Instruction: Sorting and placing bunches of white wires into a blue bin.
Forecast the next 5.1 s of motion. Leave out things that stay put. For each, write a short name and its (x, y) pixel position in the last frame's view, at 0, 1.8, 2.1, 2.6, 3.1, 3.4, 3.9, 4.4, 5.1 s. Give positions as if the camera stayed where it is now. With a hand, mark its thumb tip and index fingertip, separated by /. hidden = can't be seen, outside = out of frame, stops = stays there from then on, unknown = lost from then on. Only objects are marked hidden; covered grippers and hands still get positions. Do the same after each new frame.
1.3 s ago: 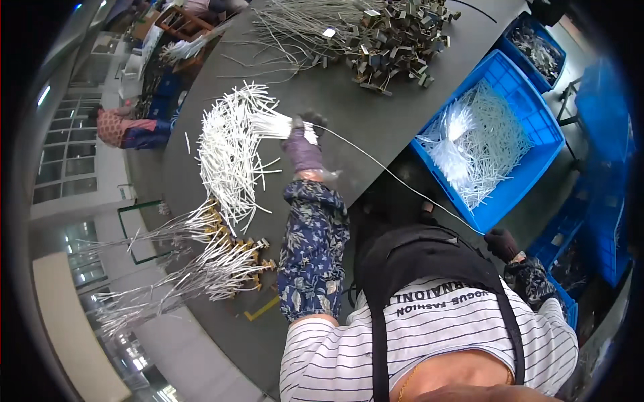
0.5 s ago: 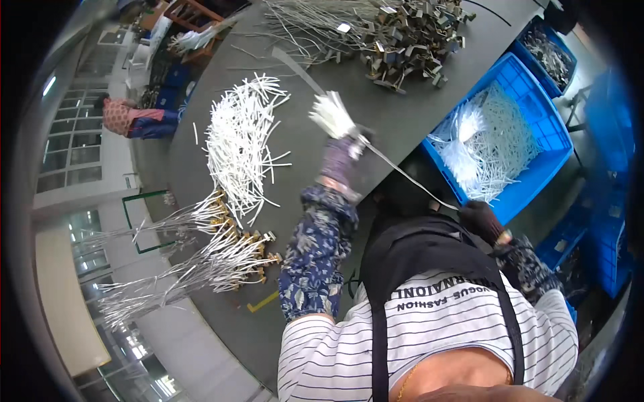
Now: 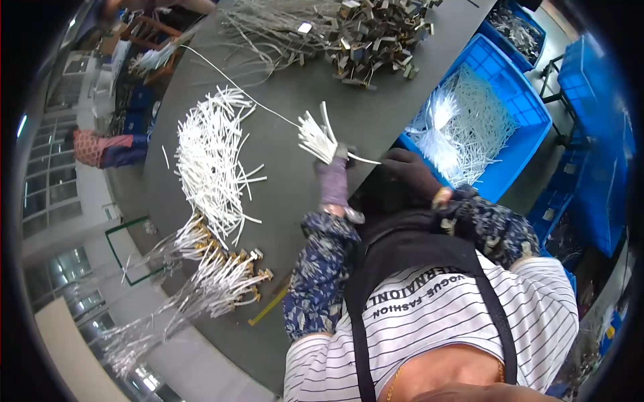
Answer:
bunch of short white sleeves: (320, 141) (268, 101) (298, 121) (291, 134) (322, 126) (362, 120) (256, 115) (293, 136) (277, 148)
wire with metal end piece: (277, 115) (251, 114) (251, 114) (251, 114) (251, 114) (251, 114) hidden hidden hidden
wire with metal end piece: hidden (381, 158) (359, 140) (267, 111) (267, 111) (267, 111) hidden hidden hidden
wire with metal end piece: hidden hidden hidden hidden (318, 49) (390, 135) (382, 168) (339, 145) (262, 116)
wire with metal end piece: hidden hidden hidden hidden hidden hidden (298, 56) (298, 56) (275, 66)
left hand: (347, 147)/(344, 144) (290, 97)/(302, 98) (335, 123)/(336, 122) (304, 143)/(304, 150) (341, 127)/(350, 126) (374, 121)/(382, 126) (269, 100)/(279, 100) (312, 138)/(322, 135) (294, 140)/(304, 142)
right hand: (385, 166)/(382, 164) (472, 227)/(472, 230) (459, 212)/(458, 217) (354, 135)/(356, 95) (379, 106)/(385, 104) (451, 210)/(452, 207) (472, 235)/(474, 234) (444, 207)/(444, 201) (331, 128)/(331, 125)

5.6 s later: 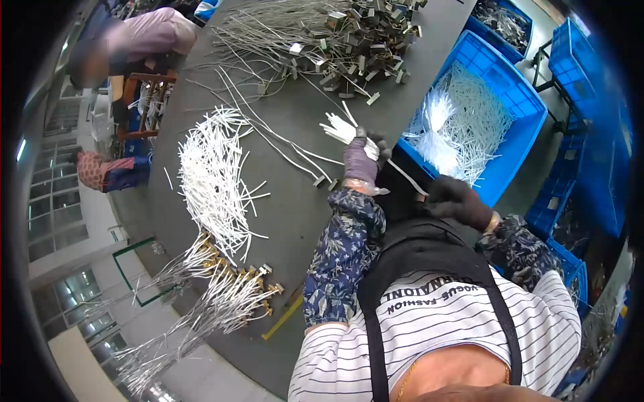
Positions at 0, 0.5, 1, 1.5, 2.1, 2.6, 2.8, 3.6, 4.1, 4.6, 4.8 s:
bunch of short white sleeves: (348, 135) (241, 132) (294, 128) (254, 145) (284, 143) (272, 161) (312, 156) (344, 132) (268, 129) (303, 151) (282, 149)
wire with metal end piece: (354, 123) (386, 170) (377, 215) (375, 209) (379, 192) (292, 155) (275, 132) hidden hidden hidden hidden
wire with metal end piece: hidden hidden hidden hidden hidden hidden hidden (391, 152) (403, 174) (338, 156) (313, 153)
left hand: (358, 128)/(364, 129) (253, 117)/(261, 114) (309, 126)/(315, 129) (271, 133)/(277, 134) (288, 147)/(302, 148) (303, 151)/(306, 154) (329, 155)/(326, 157) (361, 129)/(370, 131) (283, 115)/(292, 114) (347, 149)/(352, 146) (314, 146)/(318, 149)
right hand: (438, 210)/(439, 203) (481, 227)/(478, 219) (476, 227)/(474, 218) (480, 224)/(478, 217) (479, 223)/(478, 220) (414, 191)/(412, 185) (366, 179)/(364, 164) (475, 230)/(479, 231) (485, 235)/(487, 240) (464, 216)/(465, 221) (431, 199)/(431, 200)

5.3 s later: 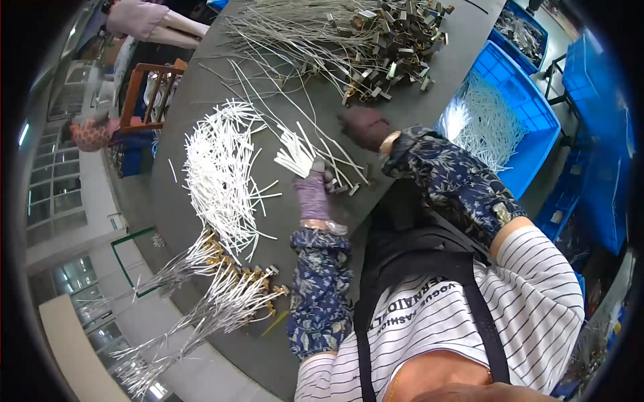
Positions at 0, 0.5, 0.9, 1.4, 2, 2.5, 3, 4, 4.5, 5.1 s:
bunch of short white sleeves: (298, 156) (351, 138) (281, 119) (391, 146) (302, 157) (327, 133) (324, 117) (304, 124) (268, 149) (351, 144)
wire with metal end piece: hidden (370, 138) (408, 182) (393, 144) (277, 117) hidden hidden hidden hidden hidden
wire with metal end piece: hidden hidden hidden hidden hidden (292, 109) (369, 143) (424, 171) (411, 176) (380, 156)
left hand: (320, 160)/(325, 165) (368, 136)/(379, 140) (301, 108)/(308, 108) (389, 154)/(387, 143) (316, 167)/(314, 172) (342, 134)/(353, 131) (350, 113)/(359, 116) (330, 122)/(321, 119) (279, 135)/(292, 130) (359, 145)/(367, 144)
right hand: (343, 135)/(344, 118) (463, 218)/(460, 218) (487, 243)/(484, 245) (473, 224)/(471, 229) (349, 160)/(341, 135) (366, 162)/(362, 156) (465, 209)/(461, 209) (503, 252)/(503, 255) (493, 240)/(491, 243) (479, 230)/(476, 233)

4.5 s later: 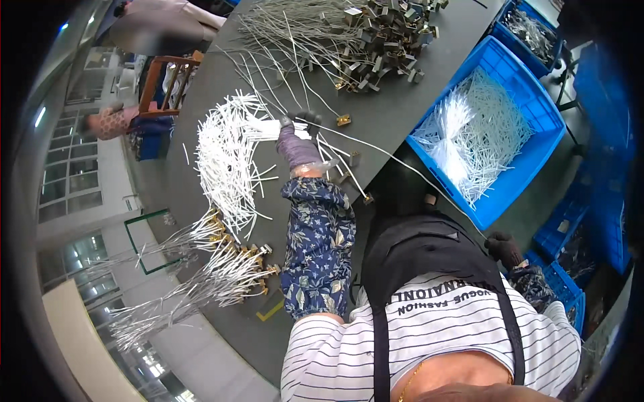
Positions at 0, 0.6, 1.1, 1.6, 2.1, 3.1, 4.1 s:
bunch of short white sleeves: (270, 130) (346, 129) (324, 151) (360, 200) (326, 169) (252, 120) (228, 130)
wire with metal end piece: (404, 164) (375, 143) (270, 120) hidden hidden hidden hidden
wire with metal end piece: (298, 66) (298, 66) (298, 66) (294, 71) (301, 66) (385, 169) (376, 170)
left hand: (280, 118)/(292, 114) (354, 130)/(362, 130) (333, 156)/(332, 160) (380, 213)/(379, 199) (328, 181)/(323, 184) (274, 108)/(283, 108) (239, 118)/(248, 117)
right hand: (490, 242)/(489, 245) (474, 228)/(472, 231) (359, 172)/(359, 162) (339, 126)/(342, 110) (362, 128)/(359, 127) (479, 238)/(481, 241) (476, 225)/(477, 229)

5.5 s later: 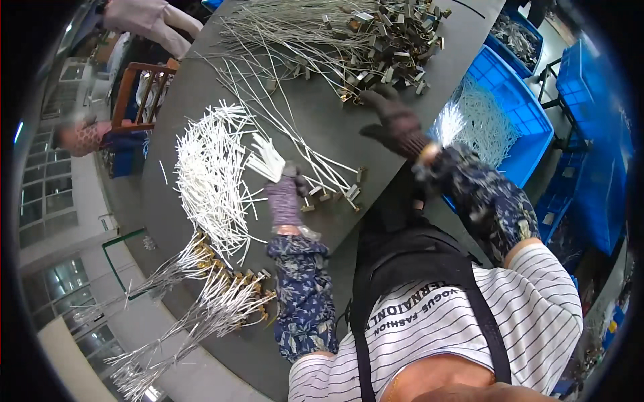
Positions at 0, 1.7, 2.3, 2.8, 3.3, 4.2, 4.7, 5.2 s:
bunch of short white sleeves: (269, 161) (300, 133) (292, 144) (320, 90) (318, 140) (264, 114) (326, 152) (341, 149)
wire with metal end piece: hidden hidden (306, 57) (347, 94) (325, 83) (376, 166) (298, 123) hidden
wire with metal end piece: hidden hidden hidden hidden hidden hidden (323, 82) (348, 121)
left hand: (291, 162)/(296, 167) (341, 135)/(345, 134) (317, 150)/(321, 156) (339, 86)/(357, 90) (336, 132)/(343, 132) (228, 118)/(232, 107) (348, 157)/(341, 160) (358, 141)/(370, 144)
right hand: (365, 132)/(368, 105) (463, 225)/(461, 225) (360, 110)/(363, 88) (409, 177)/(409, 175) (377, 169)/(377, 169) (457, 239)/(456, 229) (402, 203)/(393, 174) (428, 216)/(426, 208)

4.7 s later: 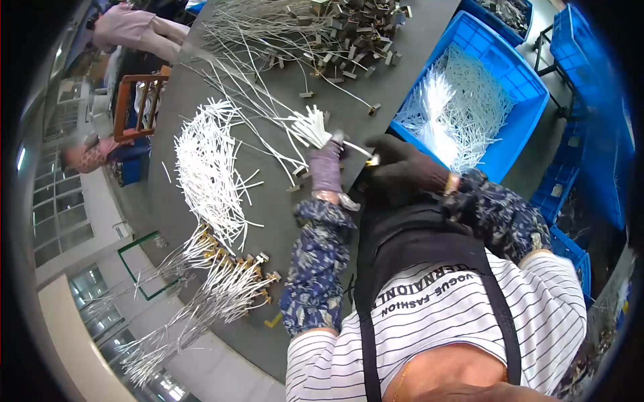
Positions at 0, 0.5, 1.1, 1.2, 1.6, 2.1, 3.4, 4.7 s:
bunch of short white sleeves: (313, 131) (326, 126) (227, 109) (234, 110) (254, 136) (246, 139) (266, 143) (214, 114)
wire with metal end piece: (304, 64) (332, 99) (383, 145) (382, 146) (395, 142) (389, 135) (242, 112) hidden
left hand: (334, 133)/(330, 137) (341, 117)/(355, 118) (244, 93)/(253, 91) (255, 97)/(264, 95) (265, 122)/(275, 117) (257, 124)/(264, 118) (290, 149)/(293, 156) (228, 97)/(239, 92)
right hand: (387, 173)/(379, 146) (422, 189)/(420, 181) (476, 223)/(478, 214) (474, 221)/(476, 213) (480, 222)/(482, 215) (475, 217)/(477, 210) (325, 138)/(322, 108) (472, 209)/(475, 211)

